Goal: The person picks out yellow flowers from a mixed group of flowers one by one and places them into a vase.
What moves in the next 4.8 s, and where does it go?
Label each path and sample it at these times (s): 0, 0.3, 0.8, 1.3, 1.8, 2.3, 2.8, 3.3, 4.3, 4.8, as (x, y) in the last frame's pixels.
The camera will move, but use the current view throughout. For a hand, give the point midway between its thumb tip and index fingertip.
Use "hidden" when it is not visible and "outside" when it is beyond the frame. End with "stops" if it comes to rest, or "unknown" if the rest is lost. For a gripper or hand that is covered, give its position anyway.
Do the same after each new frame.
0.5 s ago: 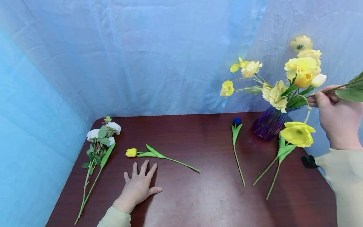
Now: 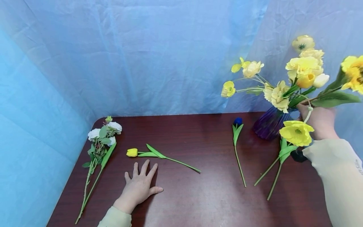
yellow sunflower: (337, 85) (330, 86) (319, 88) stops
yellow tulip: (161, 156) (161, 156) (161, 156) (161, 156) (161, 156) (161, 156) (162, 156) (172, 155) (207, 125) (230, 124)

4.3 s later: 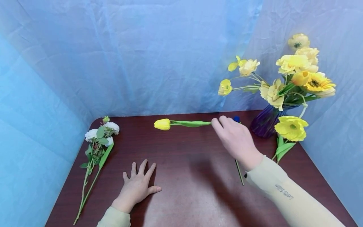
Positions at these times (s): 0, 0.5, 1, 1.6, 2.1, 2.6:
yellow tulip: (204, 124) (226, 122) (287, 115) (345, 106) (335, 102) (316, 93)
right hand: (222, 123) (250, 113) (310, 101) (328, 96) (319, 96) (304, 100)

